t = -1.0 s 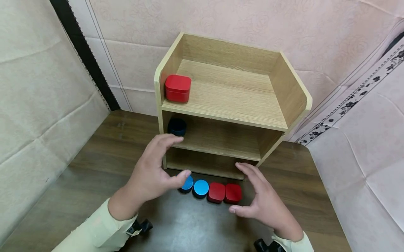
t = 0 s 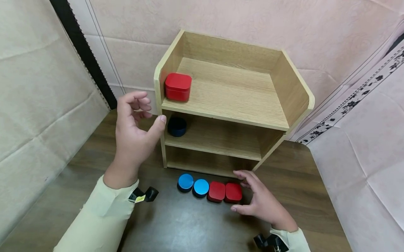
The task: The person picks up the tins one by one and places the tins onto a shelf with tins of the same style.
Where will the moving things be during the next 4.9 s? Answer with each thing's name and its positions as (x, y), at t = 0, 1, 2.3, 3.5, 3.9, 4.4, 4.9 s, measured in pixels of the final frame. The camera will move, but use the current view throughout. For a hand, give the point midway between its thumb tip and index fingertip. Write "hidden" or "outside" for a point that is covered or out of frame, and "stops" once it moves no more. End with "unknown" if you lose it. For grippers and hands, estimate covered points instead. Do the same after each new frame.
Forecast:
red square tin: (234, 193) (234, 193) (235, 190) (236, 168) (238, 153) (240, 120) (224, 92)
right hand: (231, 189) (228, 192) (231, 191) (231, 169) (233, 154) (235, 121) (220, 92)

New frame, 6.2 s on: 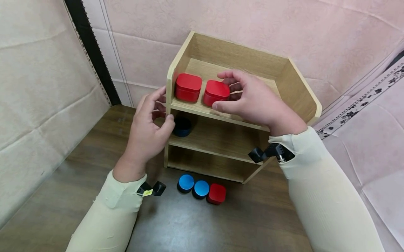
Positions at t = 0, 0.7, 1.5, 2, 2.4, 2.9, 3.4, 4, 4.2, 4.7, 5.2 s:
right hand: (214, 91) (237, 90) (255, 143) (238, 171) (228, 181) (220, 184) (218, 186) (213, 190) (212, 192) stops

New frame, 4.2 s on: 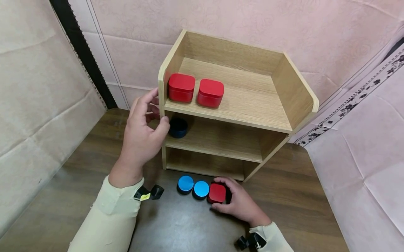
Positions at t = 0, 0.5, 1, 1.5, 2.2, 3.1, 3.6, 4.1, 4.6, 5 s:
red square tin: (217, 193) (218, 193) (217, 193) (217, 193) (219, 192) (226, 185) (234, 174) (244, 160) (251, 134) (258, 109)
right hand: (211, 192) (212, 194) (211, 194) (211, 194) (214, 192) (219, 184) (228, 174) (236, 159) (244, 133) (251, 108)

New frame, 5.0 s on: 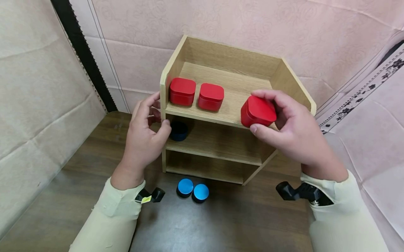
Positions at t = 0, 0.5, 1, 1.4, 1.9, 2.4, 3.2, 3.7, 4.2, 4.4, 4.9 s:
red square tin: (258, 113) (254, 98) (242, 100) stops
right hand: (250, 111) (246, 96) (236, 97) (234, 97) (234, 97) (235, 96) (258, 97) (259, 131) (234, 163) (227, 169) (215, 180)

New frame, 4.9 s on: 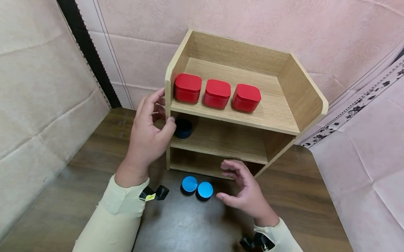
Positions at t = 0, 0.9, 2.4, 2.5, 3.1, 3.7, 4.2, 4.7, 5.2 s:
blue round tin: (205, 191) (205, 191) (205, 191) (205, 191) (205, 192) (207, 190) (208, 190) (210, 188) (211, 184)
right hand: (220, 179) (210, 186) (203, 192) (203, 191) (203, 191) (205, 190) (206, 190) (207, 188) (209, 184)

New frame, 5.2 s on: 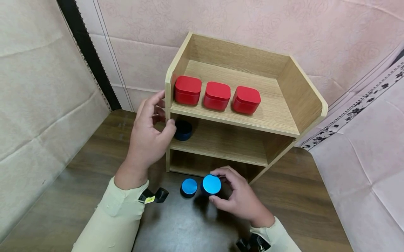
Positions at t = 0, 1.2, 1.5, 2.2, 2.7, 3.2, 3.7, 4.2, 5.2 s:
blue round tin: (211, 186) (215, 162) (214, 153) (212, 134) (207, 133) stops
right hand: (209, 186) (213, 164) (212, 154) (212, 133) (208, 133) (206, 134) (206, 133) (215, 131) (222, 152)

